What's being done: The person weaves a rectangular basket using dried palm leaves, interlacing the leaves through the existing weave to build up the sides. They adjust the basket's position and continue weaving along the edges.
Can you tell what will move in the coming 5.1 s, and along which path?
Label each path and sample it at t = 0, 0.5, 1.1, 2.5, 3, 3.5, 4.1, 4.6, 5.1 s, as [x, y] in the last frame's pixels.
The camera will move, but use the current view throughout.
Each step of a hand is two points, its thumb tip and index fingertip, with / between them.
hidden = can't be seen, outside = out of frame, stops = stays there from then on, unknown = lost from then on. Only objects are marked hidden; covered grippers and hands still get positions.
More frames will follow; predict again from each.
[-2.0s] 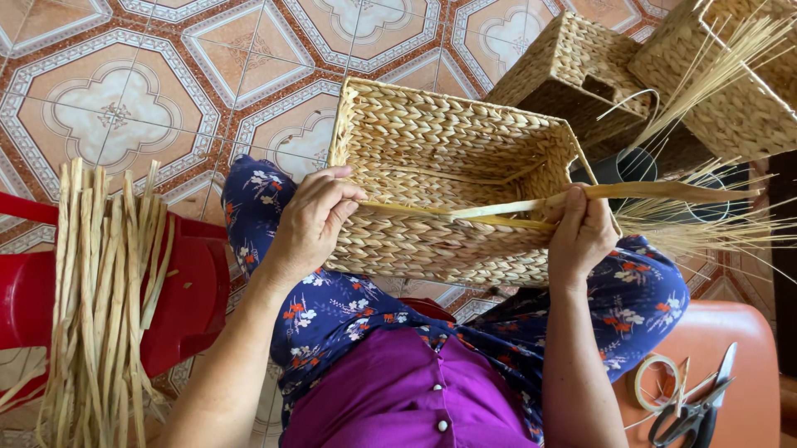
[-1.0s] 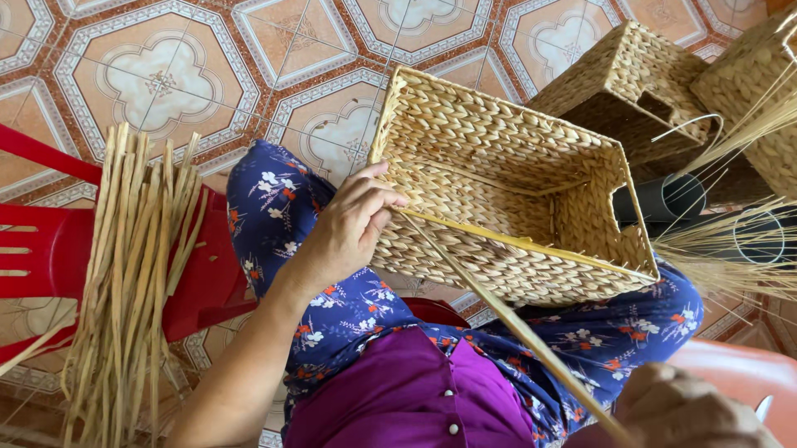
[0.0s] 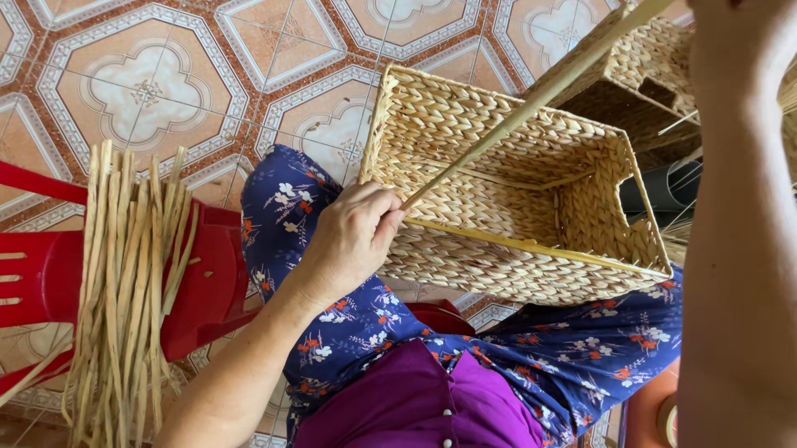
long dried palm leaf strip: [542, 100] [503, 104] [515, 95] [428, 163] [427, 304] [452, 346] [531, 248] [500, 96] [494, 104]
left hand: [402, 213]/[392, 214] [402, 209]/[394, 208] [412, 231]/[401, 217] [397, 209]/[393, 204] [406, 204]/[396, 206] [406, 215]/[399, 209] [398, 221]/[408, 212] [408, 212]/[400, 213] [410, 218]/[402, 214]
right hand: outside/[694, 7] [482, 107]/[462, 130] [475, 113]/[457, 138] [410, 262]/[405, 255] [421, 288]/[413, 260] [525, 365]/[512, 348] [721, 271]/[666, 279] outside/[644, 2] [491, 98]/[472, 122]

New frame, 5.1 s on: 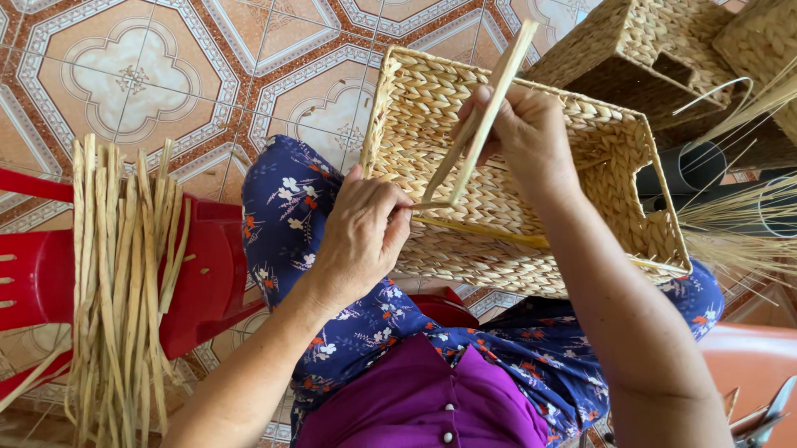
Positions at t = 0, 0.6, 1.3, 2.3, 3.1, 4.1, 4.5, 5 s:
long dried palm leaf strip: [496, 93] [483, 93] [435, 136] [493, 339] [601, 205] [509, 88] [485, 119] [464, 129]
left hand: [409, 214]/[401, 210] [412, 223]/[399, 204] [408, 213]/[402, 208] [411, 209]/[401, 203] [418, 226]/[409, 214] [414, 206]/[403, 216] [418, 235]/[414, 220] [411, 226]/[408, 214]
right hand: [492, 87]/[472, 112] [470, 82]/[455, 114] [423, 236]/[423, 217] [557, 395]/[542, 388] [779, 196]/[725, 206] outside [491, 100]/[469, 123] [478, 112]/[459, 134]

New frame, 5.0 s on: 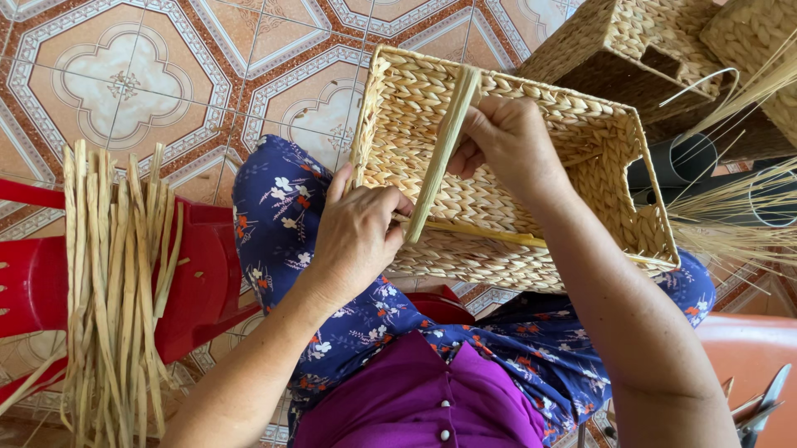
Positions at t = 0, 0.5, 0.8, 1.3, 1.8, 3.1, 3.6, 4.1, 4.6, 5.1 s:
long dried palm leaf strip: [453, 124] [434, 133] [431, 141] [449, 334] [527, 317] [512, 97] [459, 136] [448, 139] [435, 139] [446, 331]
left hand: [405, 223]/[401, 211] [402, 214]/[394, 208] [395, 203]/[389, 208] [402, 201]/[392, 205] [403, 221]/[397, 207] [417, 229]/[406, 220] [407, 227]/[400, 205] [411, 230]/[403, 204] [420, 212]/[406, 213] [422, 211]/[406, 212]
right hand: [466, 107]/[449, 130] [454, 155]/[460, 148] [422, 243]/[419, 226] [479, 317]/[467, 297] [616, 383]/[580, 368] [566, 19]/[540, 39] [475, 91]/[455, 120] [462, 104]/[449, 136] [458, 191]/[470, 167] [470, 422]/[464, 423]

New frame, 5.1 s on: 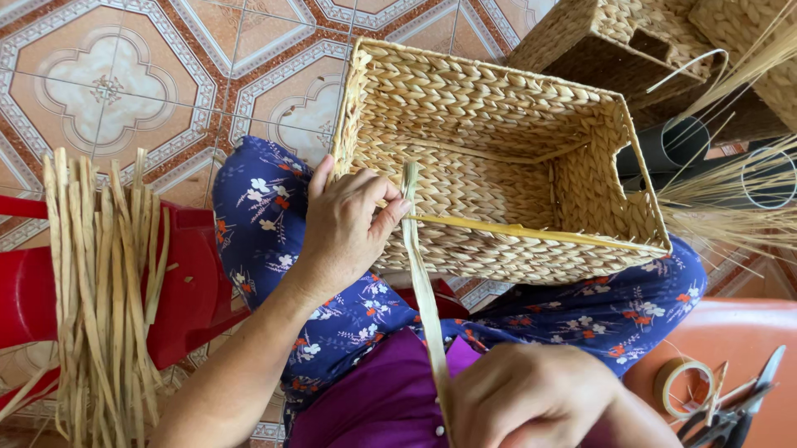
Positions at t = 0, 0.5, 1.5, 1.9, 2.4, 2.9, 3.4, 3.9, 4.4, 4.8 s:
long dried palm leaf strip: [431, 324] [520, 295] [484, 83] [486, 131] [445, 135] [436, 136] [447, 318] [503, 321] [490, 216] [488, 80]
left hand: [407, 204]/[391, 205] [404, 207]/[397, 200] [408, 207]/[405, 209] [418, 225]/[408, 213] [414, 226]/[404, 201] [406, 202]/[398, 209] [410, 198]/[399, 205] [411, 223]/[413, 205] [412, 218]/[412, 210] [414, 220]/[406, 209]
right hand: [456, 415]/[450, 415] [563, 333]/[535, 319] outside [479, 90]/[465, 116] [442, 132]/[429, 154] [438, 240]/[429, 226] [459, 296]/[436, 272] [569, 399]/[542, 377] [559, 241]/[533, 245] outside

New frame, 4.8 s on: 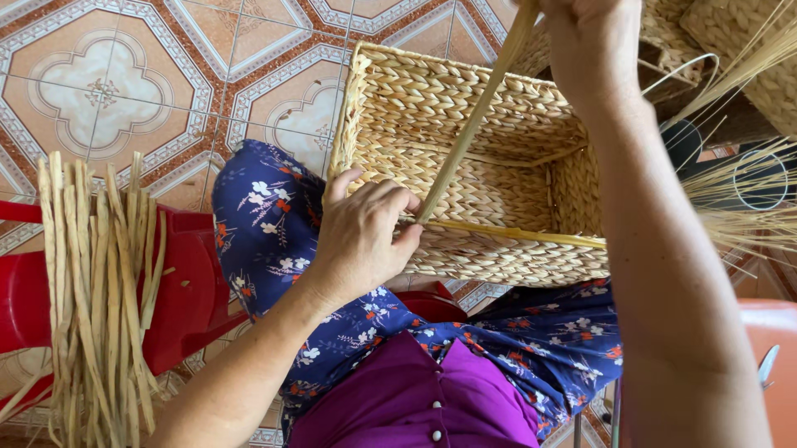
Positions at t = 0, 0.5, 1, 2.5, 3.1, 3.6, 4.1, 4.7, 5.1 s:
long dried palm leaf strip: [492, 87] [475, 145] [450, 141] [431, 222] [504, 321] [570, 244] [492, 94] [505, 163] [499, 159]
left hand: [420, 224]/[412, 213] [425, 225]/[415, 213] [425, 229]/[417, 206] [431, 210]/[415, 207] [427, 208]/[415, 200] [417, 218]/[435, 215] [431, 208]/[419, 214] [439, 233]/[426, 223] [437, 230]/[427, 216]
right hand: outside [481, 116]/[461, 134] [457, 126]/[443, 146] [427, 308]/[423, 305] [502, 330]/[494, 311] [649, 266]/[616, 264] [521, 29]/[512, 29] [501, 129]/[496, 133] [490, 133]/[483, 142]

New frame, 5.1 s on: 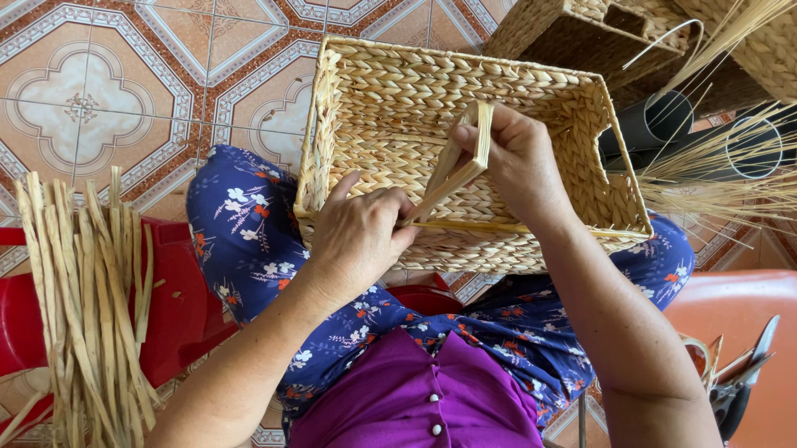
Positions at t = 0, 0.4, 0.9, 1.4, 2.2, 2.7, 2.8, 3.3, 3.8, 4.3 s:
long dried palm leaf strip: [473, 152] [441, 170] [426, 196] [463, 301] [469, 235] [468, 97] [474, 103] [458, 131] [437, 157] [430, 179]
left hand: [416, 228]/[405, 215] [412, 228]/[400, 219] [409, 213]/[398, 215] [416, 210]/[399, 212] [400, 225]/[416, 217] [421, 231]/[408, 210] [418, 230]/[406, 212] [419, 229]/[403, 204] [414, 232]/[407, 201] [421, 214]/[409, 212]
right hand: [461, 126]/[455, 135] [443, 166]/[436, 169] [421, 295]/[413, 286] [437, 279]/[430, 265] [489, 250]/[462, 244] [475, 56]/[467, 34] [493, 69]/[496, 48] [473, 88]/[452, 110] [445, 117]/[436, 144] [431, 252]/[426, 238]

